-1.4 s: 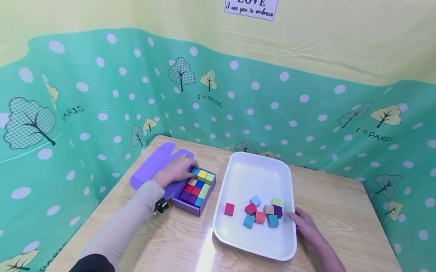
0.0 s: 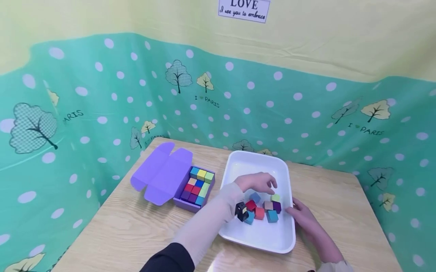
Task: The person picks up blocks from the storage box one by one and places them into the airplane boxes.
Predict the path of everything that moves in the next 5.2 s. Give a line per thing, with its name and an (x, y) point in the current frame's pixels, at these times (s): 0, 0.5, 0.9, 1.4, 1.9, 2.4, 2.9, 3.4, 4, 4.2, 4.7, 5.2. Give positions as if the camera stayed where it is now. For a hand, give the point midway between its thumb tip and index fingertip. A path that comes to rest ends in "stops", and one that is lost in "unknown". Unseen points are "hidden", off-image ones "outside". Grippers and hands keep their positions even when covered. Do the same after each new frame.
light green cube block: (276, 199) (276, 199) (275, 196) (259, 182) (214, 166) (198, 169) (201, 179) (203, 182) stops
left hand: (274, 193) (274, 200) (274, 201) (259, 186) (213, 169) (196, 172) (199, 181) (201, 184) (203, 185) (203, 184) (201, 183) (204, 170)

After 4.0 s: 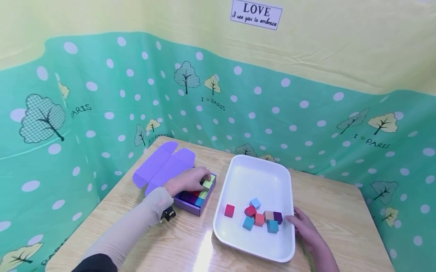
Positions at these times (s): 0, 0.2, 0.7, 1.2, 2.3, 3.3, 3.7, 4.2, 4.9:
light blue cube block: (255, 204) (255, 204) (255, 204) (255, 204) (257, 202) (244, 183) (212, 170) (199, 172) (199, 178)
left hand: (205, 187) (205, 186) (203, 184) (207, 172) (253, 204) (242, 186) (210, 173) (196, 175) (196, 180)

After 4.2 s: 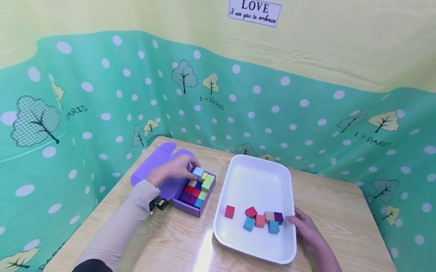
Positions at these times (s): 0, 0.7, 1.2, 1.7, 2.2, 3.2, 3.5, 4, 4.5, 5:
light blue cube block: (198, 173) (199, 179) (199, 181) stops
red cube block: (251, 212) (251, 212) (251, 212) (251, 212) (251, 212) (251, 212) (251, 212) (251, 212) (253, 211) (256, 203)
left hand: (195, 176) (195, 180) (197, 182) (197, 184) (192, 179) (235, 191) (257, 199) (255, 208) (250, 214) (253, 207)

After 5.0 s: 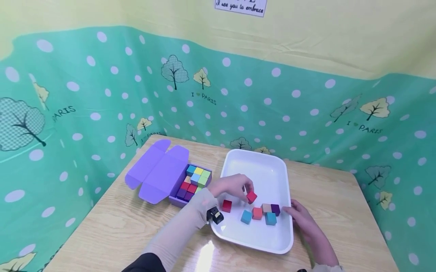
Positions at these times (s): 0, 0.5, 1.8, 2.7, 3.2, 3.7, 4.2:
red cube block: (251, 196) (229, 176) (184, 175) (187, 175) stops
left hand: (248, 200) (225, 179) (180, 178) (185, 177) stops

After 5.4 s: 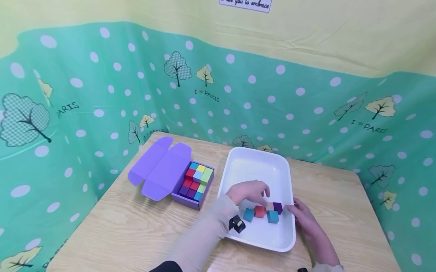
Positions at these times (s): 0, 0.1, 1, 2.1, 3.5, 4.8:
beige cube block: (270, 206) (269, 206) (267, 193) (206, 171) (201, 186) hidden
left hand: (267, 204) (268, 206) (268, 198) (206, 173) (200, 188) (205, 184)

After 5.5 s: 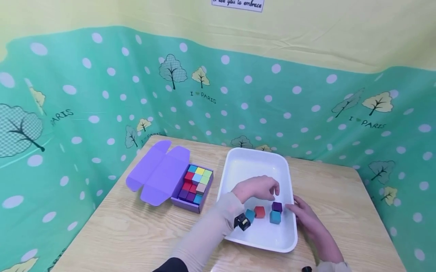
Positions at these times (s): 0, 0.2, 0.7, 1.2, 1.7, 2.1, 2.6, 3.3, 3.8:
dark purple cube block: (277, 207) (277, 207) (278, 206) (274, 204) (253, 188) (211, 181) (189, 179) (192, 184) (193, 185)
left hand: (274, 200) (277, 206) (278, 210) (272, 209) (252, 192) (209, 184) (185, 180) (189, 185) (191, 187)

